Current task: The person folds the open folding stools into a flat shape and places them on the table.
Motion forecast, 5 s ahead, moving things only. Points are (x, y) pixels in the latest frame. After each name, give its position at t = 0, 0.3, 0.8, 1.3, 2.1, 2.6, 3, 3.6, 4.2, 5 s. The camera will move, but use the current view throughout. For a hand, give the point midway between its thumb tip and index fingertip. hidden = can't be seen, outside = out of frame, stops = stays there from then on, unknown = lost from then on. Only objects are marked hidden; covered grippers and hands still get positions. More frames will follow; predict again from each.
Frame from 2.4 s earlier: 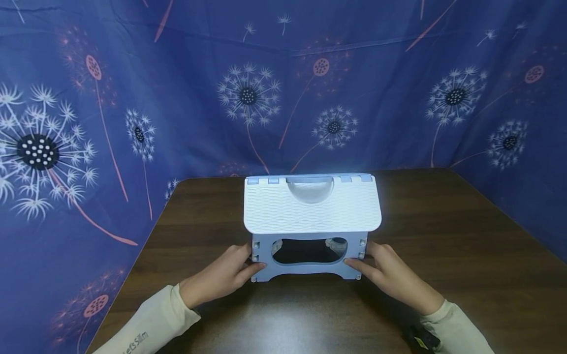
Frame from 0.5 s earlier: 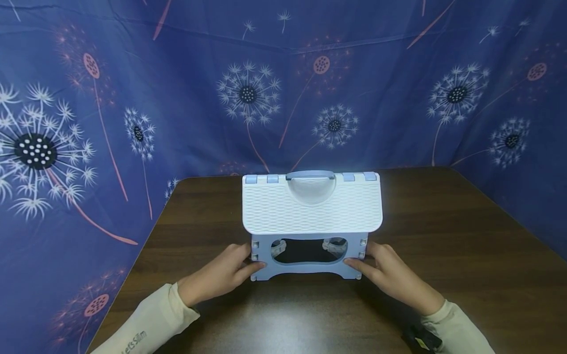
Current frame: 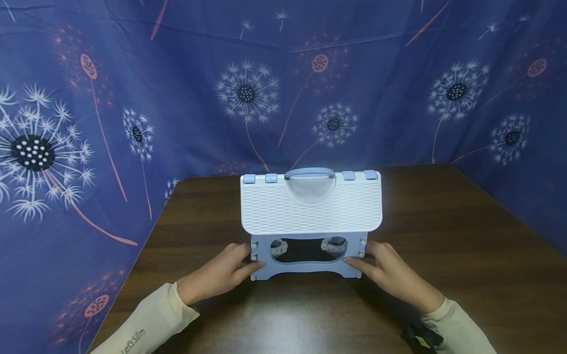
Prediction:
left hand: (272, 254) (271, 255) (271, 259) (270, 266) (271, 265) (268, 269) (271, 267) stops

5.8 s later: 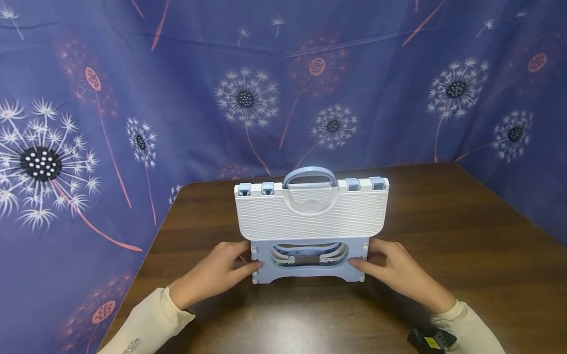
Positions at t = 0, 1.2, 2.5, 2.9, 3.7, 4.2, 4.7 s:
left hand: (266, 265) (265, 243) (264, 248) (264, 247) (261, 248) (263, 252) (266, 252)
right hand: (359, 258) (368, 243) (364, 250) (362, 248) (357, 244) (352, 245) (352, 245)

